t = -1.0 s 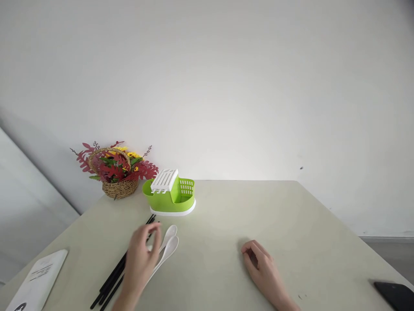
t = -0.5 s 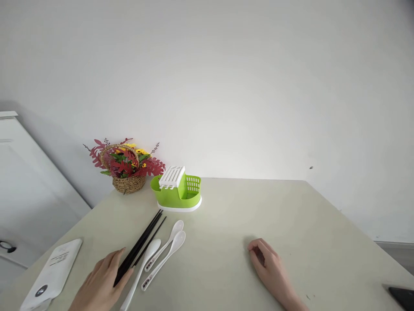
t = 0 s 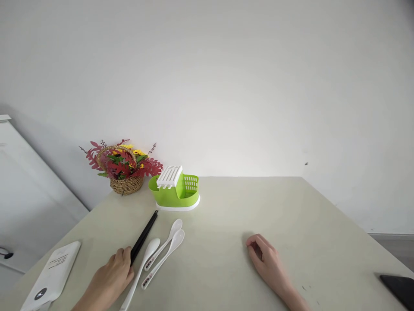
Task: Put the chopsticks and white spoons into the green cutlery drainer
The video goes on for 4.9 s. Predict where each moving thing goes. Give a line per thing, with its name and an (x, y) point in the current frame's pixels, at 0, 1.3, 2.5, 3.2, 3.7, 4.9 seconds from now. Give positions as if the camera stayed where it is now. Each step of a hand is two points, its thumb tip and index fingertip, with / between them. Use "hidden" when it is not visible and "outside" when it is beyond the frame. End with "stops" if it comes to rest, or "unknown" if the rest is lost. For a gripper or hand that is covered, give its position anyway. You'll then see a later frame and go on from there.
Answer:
bundle of black chopsticks: (135, 251) (202, 270) (208, 266) (205, 269) stops
bunch of white spoons: (157, 256) (157, 256) (157, 256) (162, 252) (168, 246) (246, 261)
left hand: (127, 266)/(130, 257) (194, 290)/(201, 270) (205, 277)/(197, 267) (167, 258)/(149, 241) (165, 252)/(166, 245) (229, 284)/(239, 253)
right hand: (251, 246)/(248, 249) (253, 244)/(249, 247) (254, 245)/(250, 247) (253, 245)/(250, 247) (253, 245)/(250, 247) (257, 238)/(248, 235)

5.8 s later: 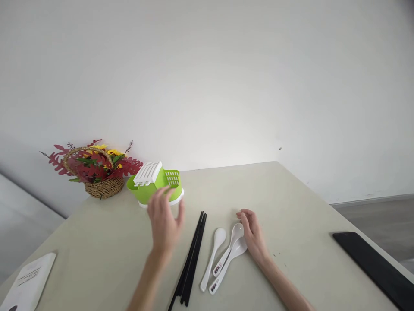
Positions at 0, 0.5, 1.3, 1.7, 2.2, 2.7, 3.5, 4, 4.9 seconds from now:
green cutlery drainer: (155, 186) (167, 186) (216, 190) stops
left hand: (181, 201)/(176, 190) (170, 180)/(167, 172) (213, 193)/(217, 178) (182, 211)/(183, 211) (187, 222)/(190, 221) (186, 225)/(190, 223) (187, 224)/(191, 224) (194, 230)/(192, 222) (193, 229)/(192, 223)
right hand: (243, 214)/(240, 214) (240, 215)/(240, 214) (240, 216)/(238, 218) (239, 216)/(237, 219) (236, 217)/(235, 222) stops

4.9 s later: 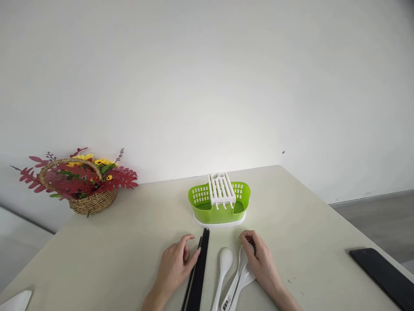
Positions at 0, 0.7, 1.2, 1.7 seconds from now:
left hand: (197, 250)/(195, 242) (196, 252)/(194, 248) (185, 276)/(182, 276) unknown

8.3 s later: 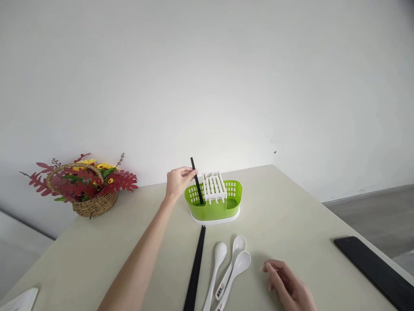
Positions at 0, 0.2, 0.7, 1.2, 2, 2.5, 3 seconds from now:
pair of black chopsticks: hidden hidden hidden hidden (193, 271) (192, 269) (180, 273)
left hand: (200, 170)/(197, 172) (203, 174)/(199, 176) (200, 175)/(199, 174) (189, 231)/(188, 233) (195, 260)/(189, 264) (195, 261)/(189, 265) (181, 265)/(180, 268)

